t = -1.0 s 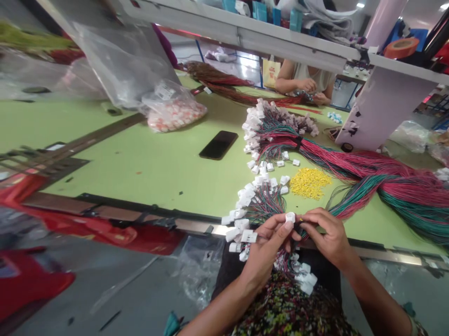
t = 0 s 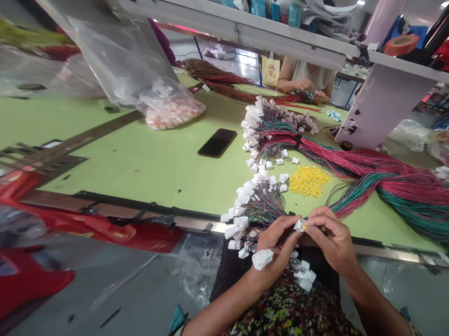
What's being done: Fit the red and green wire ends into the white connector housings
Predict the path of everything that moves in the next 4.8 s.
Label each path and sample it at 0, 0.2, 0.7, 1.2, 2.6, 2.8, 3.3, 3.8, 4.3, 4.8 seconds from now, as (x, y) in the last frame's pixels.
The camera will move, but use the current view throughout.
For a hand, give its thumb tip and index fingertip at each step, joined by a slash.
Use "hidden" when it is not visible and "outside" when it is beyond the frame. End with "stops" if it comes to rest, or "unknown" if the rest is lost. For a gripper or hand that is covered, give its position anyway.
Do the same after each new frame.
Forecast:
left hand: (299, 231)/(304, 221) (299, 231)/(304, 222) (300, 233)/(305, 223) (300, 235)/(306, 225) (314, 254)/(317, 256) (317, 246)/(312, 223) (307, 231)/(302, 226) (299, 220)/(294, 218) stops
right hand: (307, 227)/(303, 228) (307, 228)/(303, 228) (307, 229)/(304, 230) (307, 230)/(305, 232) (306, 252)/(296, 249) (315, 234)/(312, 232) (306, 197)/(305, 197) (305, 211)/(305, 215) (306, 216)/(304, 217) (309, 214)/(305, 215)

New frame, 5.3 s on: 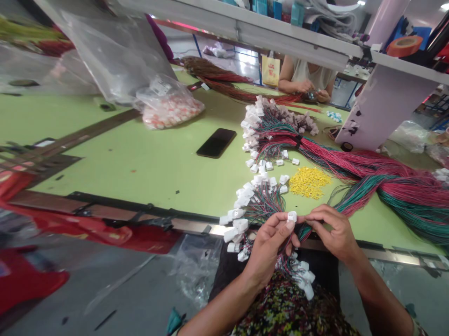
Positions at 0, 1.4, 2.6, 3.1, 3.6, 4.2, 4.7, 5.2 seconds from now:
red and green wire bundle with white connectors: (267, 209) (269, 212) (272, 218) (273, 229) (268, 216) (270, 222) (282, 213) (283, 213)
left hand: (298, 220)/(294, 221) (300, 232)/(301, 225) (308, 257)/(311, 243) (272, 270)/(273, 258) (244, 280)/(240, 249) (245, 268)/(235, 236) (257, 221)/(259, 209) (272, 198)/(280, 197)
right hand: (309, 219)/(303, 222) (310, 227)/(301, 227) (316, 249)/(313, 241) (311, 246)/(307, 244) (268, 235)/(254, 211) (257, 235)/(260, 233) (284, 196)/(285, 210) unknown

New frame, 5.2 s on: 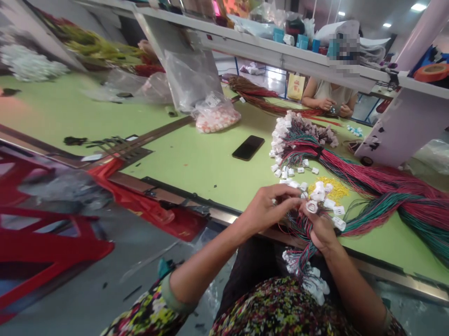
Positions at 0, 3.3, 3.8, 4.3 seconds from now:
left hand: (296, 201)/(303, 201) (316, 207)/(319, 205) (317, 200)/(309, 207) (325, 219)/(315, 221)

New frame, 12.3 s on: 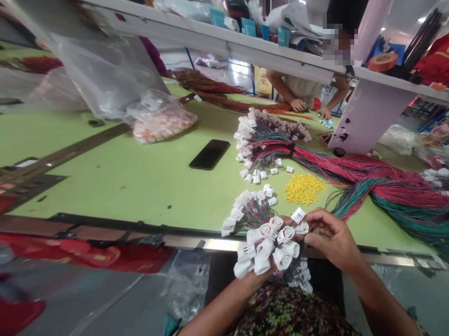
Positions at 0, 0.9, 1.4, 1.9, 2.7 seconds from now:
red and green wire bundle with white connectors: (274, 243) (280, 257) (277, 243) (275, 240) (273, 236)
right hand: (301, 232)/(301, 224) (316, 245)/(314, 235) (317, 240)/(311, 236) (322, 206)/(319, 205) (318, 201)/(317, 200)

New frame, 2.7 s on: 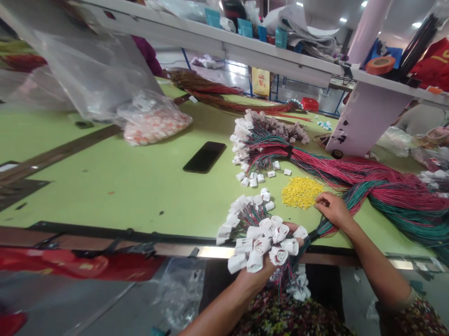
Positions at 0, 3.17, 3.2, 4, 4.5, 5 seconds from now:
red and green wire bundle with white connectors: (271, 242) (268, 248) (269, 248) (269, 245) (263, 243) (260, 240)
left hand: (297, 240)/(297, 233) (294, 228)/(297, 224) (294, 228)/(297, 224) (307, 252)/(306, 248) (300, 239)/(298, 235) (291, 231)/(289, 229)
right hand: (316, 204)/(316, 204) (310, 284)/(308, 277) (308, 281)/(308, 269) (313, 234)/(309, 230) (309, 213)/(307, 214) (305, 219)/(303, 221)

